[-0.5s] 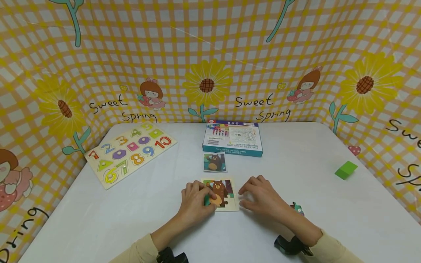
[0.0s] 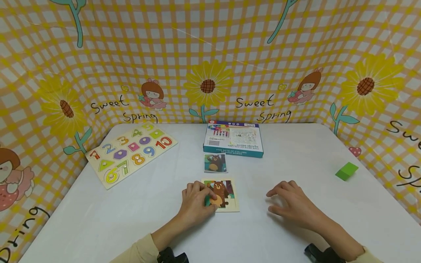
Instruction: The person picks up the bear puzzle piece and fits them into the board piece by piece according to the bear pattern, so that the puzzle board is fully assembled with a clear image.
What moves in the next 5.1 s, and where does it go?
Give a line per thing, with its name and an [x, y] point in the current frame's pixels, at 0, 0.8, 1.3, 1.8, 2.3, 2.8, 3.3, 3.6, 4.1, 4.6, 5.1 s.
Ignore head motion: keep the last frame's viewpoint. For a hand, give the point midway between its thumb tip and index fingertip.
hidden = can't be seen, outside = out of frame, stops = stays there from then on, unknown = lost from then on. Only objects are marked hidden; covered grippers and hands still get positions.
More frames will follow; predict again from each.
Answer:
green and brown jigsaw piece: [298, 210] [298, 211] [298, 210] [297, 210] [282, 207] [259, 203] [244, 202] [238, 201] [233, 201] stops
right hand: [278, 202] [306, 210] [309, 209] [308, 210] [293, 207] [273, 203] [258, 202] [251, 202] [246, 202] stops

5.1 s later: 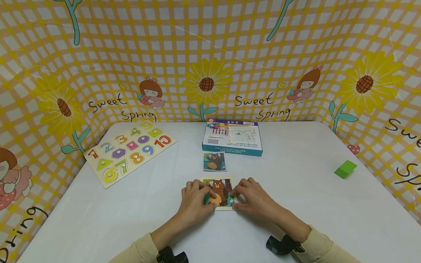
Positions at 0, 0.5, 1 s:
left hand: [226, 200] [235, 200] [236, 200]

